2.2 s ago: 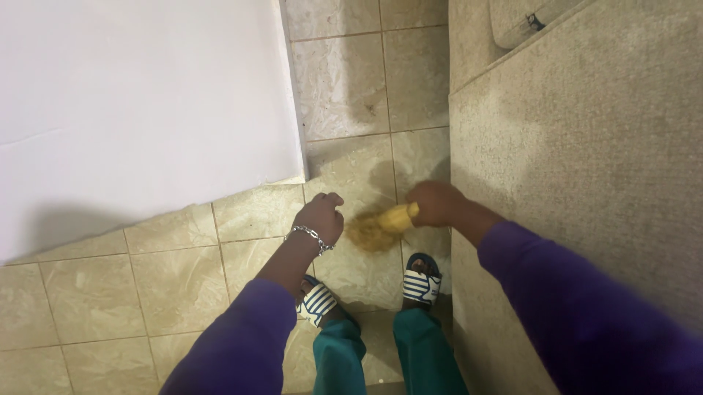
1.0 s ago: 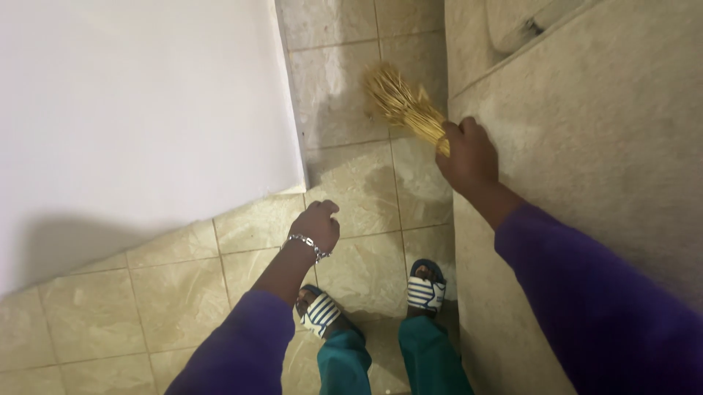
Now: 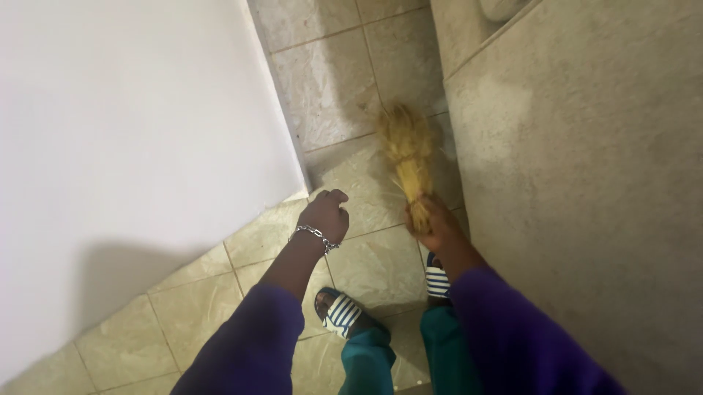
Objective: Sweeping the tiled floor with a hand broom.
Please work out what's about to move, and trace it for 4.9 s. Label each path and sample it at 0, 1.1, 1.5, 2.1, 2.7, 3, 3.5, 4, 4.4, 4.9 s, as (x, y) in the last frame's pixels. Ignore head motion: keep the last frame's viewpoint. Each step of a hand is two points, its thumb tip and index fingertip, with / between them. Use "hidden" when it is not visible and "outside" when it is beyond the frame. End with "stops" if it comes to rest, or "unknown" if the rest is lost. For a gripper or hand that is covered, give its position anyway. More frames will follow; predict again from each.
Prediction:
yellow straw hand broom: (410, 161) (427, 198) (417, 128) (392, 89) (418, 178) (419, 206) (377, 183) (323, 10) (365, 164) (318, 47)
left hand: (340, 212)/(344, 199) (341, 190)/(344, 178) (333, 179)/(336, 167) (322, 181)/(324, 172) (336, 160)/(334, 150) (332, 145)/(329, 136) (320, 137)/(317, 128) (306, 133)/(303, 127) (302, 121)/(299, 114) (288, 117)/(281, 113)
right hand: (418, 195)/(413, 198) (424, 209)/(422, 211) (432, 154)/(426, 157) (410, 118)/(403, 117) (438, 212)/(443, 192) (450, 217)/(447, 191) (412, 181)/(398, 163) (369, 36)/(347, 21) (387, 141)/(368, 134) (355, 84)/(348, 54)

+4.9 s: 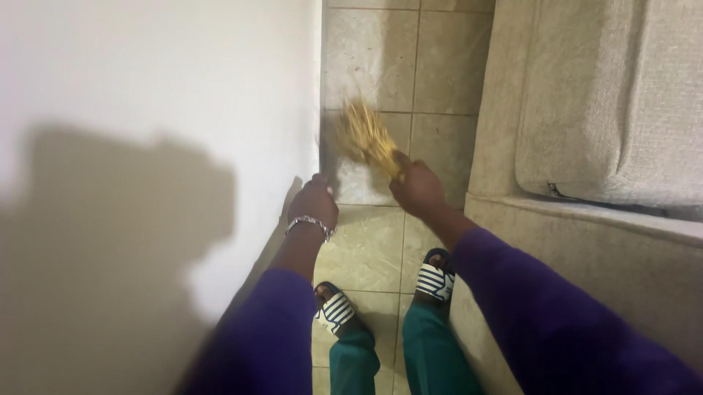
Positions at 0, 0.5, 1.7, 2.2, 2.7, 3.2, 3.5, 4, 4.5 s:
yellow straw hand broom: (371, 140) (356, 229) (378, 171) (419, 137) (396, 235) (420, 111) (409, 228) (403, 96) (440, 167)
left hand: (326, 193)/(321, 183) (324, 195)/(326, 180) (338, 208)/(339, 200) (338, 210)/(337, 203) (340, 199)/(337, 193) (343, 205)/(338, 198) (341, 197)/(338, 191) (349, 175)/(344, 168) (374, 158)/(369, 151)
right hand: (393, 182)/(395, 154) (376, 226)/(376, 215) (408, 193)/(408, 170) (429, 168)/(434, 139) (427, 221)/(414, 205) (443, 160)/(444, 128) (438, 212)/(430, 197) (436, 145)/(435, 119) (459, 177)/(467, 159)

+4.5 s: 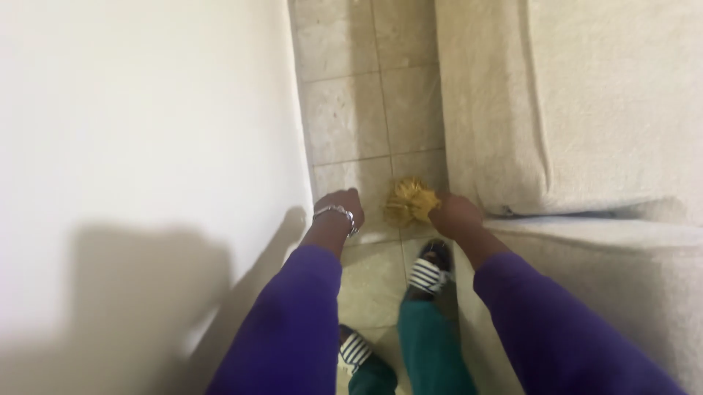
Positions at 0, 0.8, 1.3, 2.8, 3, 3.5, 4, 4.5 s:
yellow straw hand broom: (415, 202) (421, 170) (409, 156) (404, 147) (403, 111) (406, 126) (426, 147) (402, 58)
left hand: (350, 207)/(347, 201) (352, 155)/(348, 152) (352, 135)/(347, 133) (335, 144)/(332, 139) (333, 142)/(329, 139) (342, 118)/(328, 125) (347, 113)/(332, 119) (326, 124)/(318, 126)
right hand: (432, 209)/(438, 191) (428, 187)/(420, 191) (408, 156)/(407, 159) (412, 160)/(404, 167) (424, 136)/(418, 140) (413, 129)/(405, 136) (420, 161)/(417, 164) (421, 71)/(424, 66)

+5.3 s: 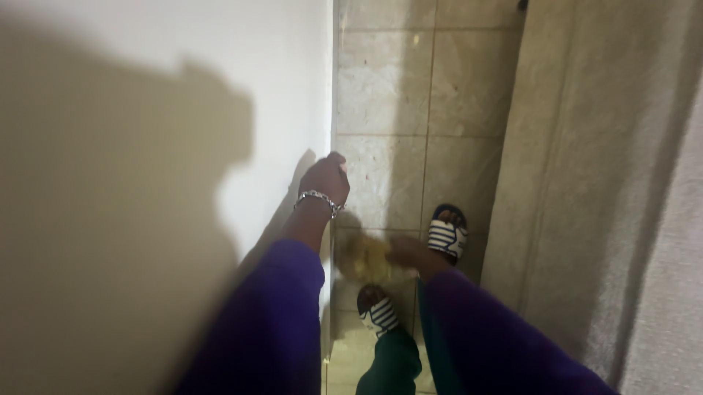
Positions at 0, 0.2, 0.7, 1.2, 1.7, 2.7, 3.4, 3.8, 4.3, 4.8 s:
yellow straw hand broom: (370, 258) (368, 186) (385, 210) (394, 107) (423, 201) (440, 137) (426, 195) (437, 76) (453, 182) (459, 54)
left hand: (341, 171)/(342, 163) (339, 172)/(338, 165) (341, 168)/(339, 164) (359, 181)/(357, 180) (356, 173)/(356, 169) (366, 168)/(366, 170) (365, 163)/(364, 159) (363, 168)/(364, 167) (373, 168)/(375, 161) (370, 165)/(372, 159)
right hand: (392, 258)/(396, 255) (389, 192)/(392, 186) (416, 215)/(413, 212) (415, 133)/(421, 120) (447, 197)/(445, 185) (466, 131)/(467, 126) (455, 192)/(447, 172) (474, 97)/(473, 76) (483, 172)/(475, 155) (489, 89)/(488, 66)

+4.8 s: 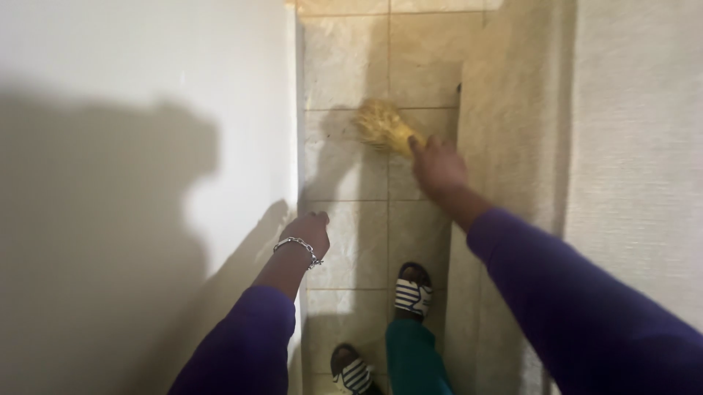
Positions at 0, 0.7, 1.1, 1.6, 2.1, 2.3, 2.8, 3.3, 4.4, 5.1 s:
yellow straw hand broom: (392, 129) (413, 232) (425, 195) (409, 126) (418, 108) (391, 102) (399, 173) (388, 156) (356, 158) (347, 80)
left hand: (319, 228)/(323, 220) (344, 179)/(343, 170) (335, 166)/(334, 160) (342, 141)/(338, 138) (322, 123)/(323, 117) (325, 121)/(322, 112) (323, 137)/(325, 131) (314, 137)/(313, 130) (308, 133)/(305, 123) (311, 142)/(308, 134)
right hand: (420, 159)/(418, 139) (408, 245)/(402, 244) (417, 188)/(413, 190) (418, 154)/(413, 152) (422, 125)/(418, 132) (414, 131)/(414, 129) (385, 186)/(382, 189) (406, 178)/(400, 174) (387, 164)/(377, 161) (380, 104)/(385, 86)

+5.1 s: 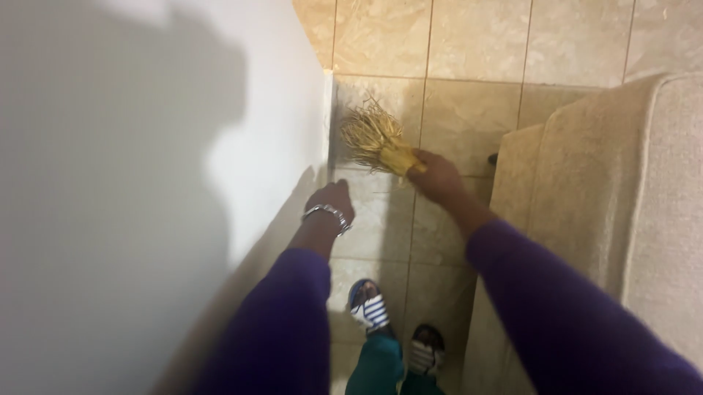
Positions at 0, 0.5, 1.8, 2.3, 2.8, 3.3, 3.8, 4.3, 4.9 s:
yellow straw hand broom: (382, 145) (379, 225) (399, 145) (383, 93) (410, 114) (405, 137) (400, 69) (480, 60) (426, 100)
left hand: (347, 202)/(344, 192) (339, 152)/(338, 139) (341, 140)/(341, 140) (340, 134)/(336, 141) (339, 147)/(336, 142) (350, 140)/(351, 135) (347, 146)/(351, 140) (374, 103)/(378, 96) (358, 79)/(363, 72)
right hand: (411, 171)/(416, 151) (405, 223)/(402, 216) (426, 134)/(431, 129) (416, 105)/(415, 92) (439, 107)/(439, 101) (441, 135)/(432, 121) (437, 77)/(434, 62) (499, 80)/(502, 80) (413, 116)/(411, 126)

